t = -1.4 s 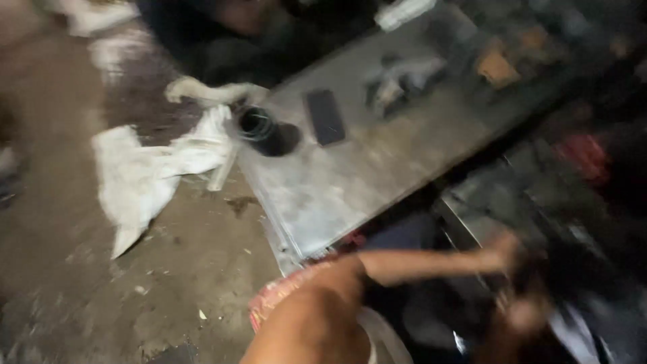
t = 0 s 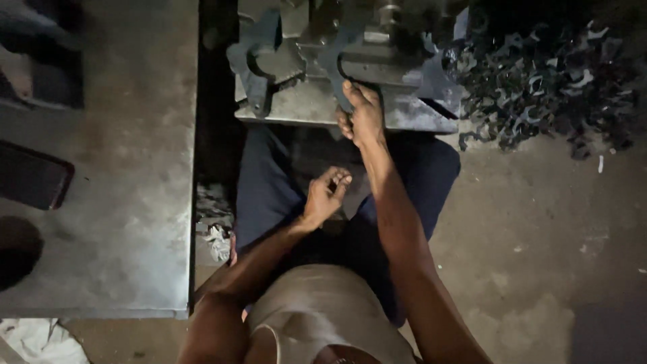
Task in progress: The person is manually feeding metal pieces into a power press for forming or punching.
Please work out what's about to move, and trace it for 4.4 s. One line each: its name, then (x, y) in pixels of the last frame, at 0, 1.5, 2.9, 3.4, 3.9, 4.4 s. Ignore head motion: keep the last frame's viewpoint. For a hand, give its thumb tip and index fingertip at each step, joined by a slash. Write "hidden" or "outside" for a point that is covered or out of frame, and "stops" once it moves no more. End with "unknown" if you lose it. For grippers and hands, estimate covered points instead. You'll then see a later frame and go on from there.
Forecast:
dark notched metal plate: (334, 56) (390, 45) (395, 54) (503, 60) hidden hidden
dark notched metal plate: (246, 61) (246, 61) (231, 35) (316, 73) (321, 55) (326, 54)
left hand: (348, 178)/(346, 175) (341, 100)/(347, 88) (206, 36)/(203, 40) (308, 76)/(300, 89) (312, 37)/(304, 54) (323, 118)/(320, 108)
right hand: (348, 82)/(339, 91) (375, 82)/(369, 68) (372, 62)/(413, 28) (488, 61)/(481, 51) (334, 80)/(329, 91) (345, 85)/(341, 90)

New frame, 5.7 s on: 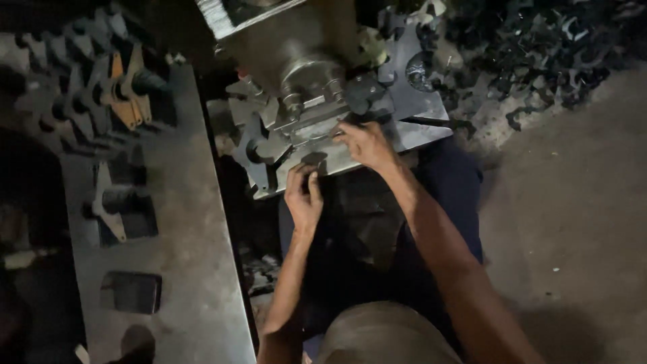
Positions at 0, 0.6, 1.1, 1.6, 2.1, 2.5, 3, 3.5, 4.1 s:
dark notched metal plate: (354, 101) (355, 96) (350, 103) (432, 65) hidden hidden hidden hidden hidden
dark notched metal plate: (248, 154) (246, 144) (247, 138) (298, 160) (308, 141) (310, 125) (316, 120) (314, 128) (330, 113)
left hand: (313, 172)/(313, 168) (236, 145)/(216, 146) (235, 144)/(229, 148) (285, 160)/(279, 173) (297, 126)/(296, 141) (308, 158)/(307, 162) (314, 127)/(289, 114) (306, 137)/(300, 136) (316, 154)/(310, 146)
right hand: (351, 136)/(337, 123) (338, 129)/(334, 125) (337, 118)/(358, 86) (453, 65)/(441, 56) (322, 149)/(322, 154) (327, 138)/(326, 143) (335, 119)/(321, 128) (334, 144)/(327, 140) (332, 162)/(320, 151)

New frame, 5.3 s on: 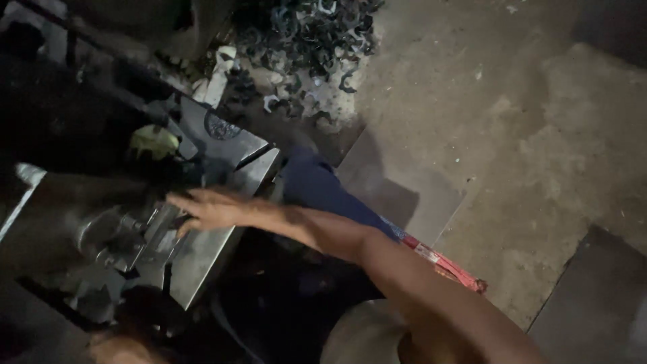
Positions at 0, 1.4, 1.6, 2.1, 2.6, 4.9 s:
dark notched metal plate: hidden (159, 290) (146, 292) (157, 269) (162, 259) hidden
right hand: (180, 234)/(161, 201) (175, 280)/(194, 286) (167, 280)/(186, 286) (166, 260)/(170, 261) (185, 233)/(182, 223) unknown

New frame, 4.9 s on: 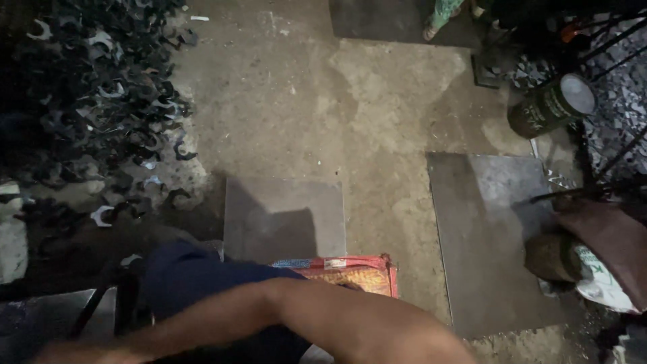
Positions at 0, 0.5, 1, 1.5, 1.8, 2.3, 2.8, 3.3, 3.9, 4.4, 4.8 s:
left hand: (165, 311)/(152, 311) (154, 325)/(149, 324) (110, 245)/(113, 246) outside outside outside outside outside outside outside outside

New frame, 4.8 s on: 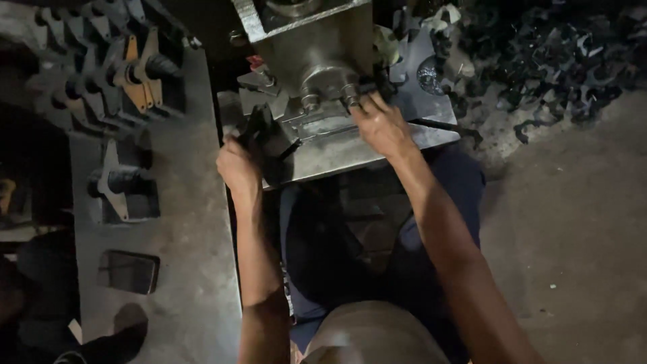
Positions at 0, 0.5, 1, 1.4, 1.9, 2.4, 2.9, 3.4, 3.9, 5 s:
dark notched metal plate: (253, 129) (326, 135) (329, 136) (326, 138) (351, 118) (377, 103) (371, 102) (369, 103) (334, 114) hidden
dark notched metal plate: hidden (259, 149) (259, 149) (259, 149) (259, 149) (259, 149) (259, 149) (259, 149) (259, 149) (269, 140)
left hand: (247, 146)/(244, 150) (316, 132)/(316, 148) (319, 125)/(318, 140) (324, 166)/(319, 164) (332, 127)/(326, 117) (345, 156)/(341, 146) (343, 153)/(341, 146) (353, 151)/(356, 133) (323, 131)/(314, 125) (252, 148)/(241, 144)
right hand: (363, 117)/(355, 105) (379, 129)/(370, 139) (341, 141)/(343, 150) (340, 137)/(340, 142) (380, 109)/(365, 109) (354, 137)/(352, 133) (347, 144)/(347, 138) (361, 135)/(376, 103) (354, 142)/(353, 117) (376, 129)/(376, 130)

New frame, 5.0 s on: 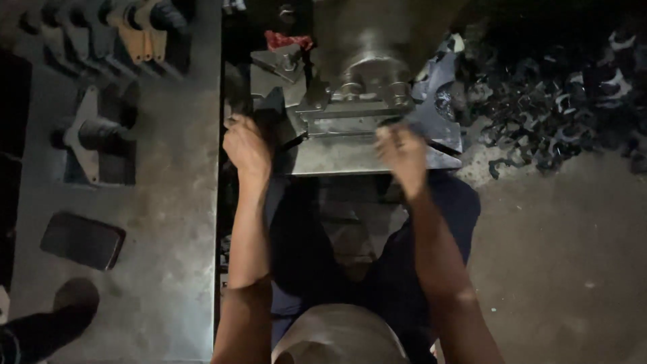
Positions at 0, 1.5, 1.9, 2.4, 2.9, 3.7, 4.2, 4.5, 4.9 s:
dark notched metal plate: (265, 119) (340, 131) (350, 109) (383, 101) (383, 100) (368, 96) hidden hidden hidden
dark notched metal plate: hidden (263, 126) (263, 126) (263, 126) (263, 126) (247, 111) (323, 122) (336, 123) (328, 124)
left hand: (245, 124)/(234, 117) (323, 150)/(313, 140) (323, 110)/(331, 100) (342, 146)/(346, 139) (349, 147)/(349, 143) (245, 117)/(228, 123) (317, 126)/(311, 127) (327, 126)/(327, 141) (328, 140)/(325, 143)
right hand: (382, 132)/(380, 133) (353, 119)/(337, 139) (383, 117)/(367, 111) (366, 135)/(358, 126) (371, 135)/(361, 129) (375, 118)/(371, 103) (354, 143)/(336, 156) (351, 136)/(346, 147) (348, 130)/(342, 147)

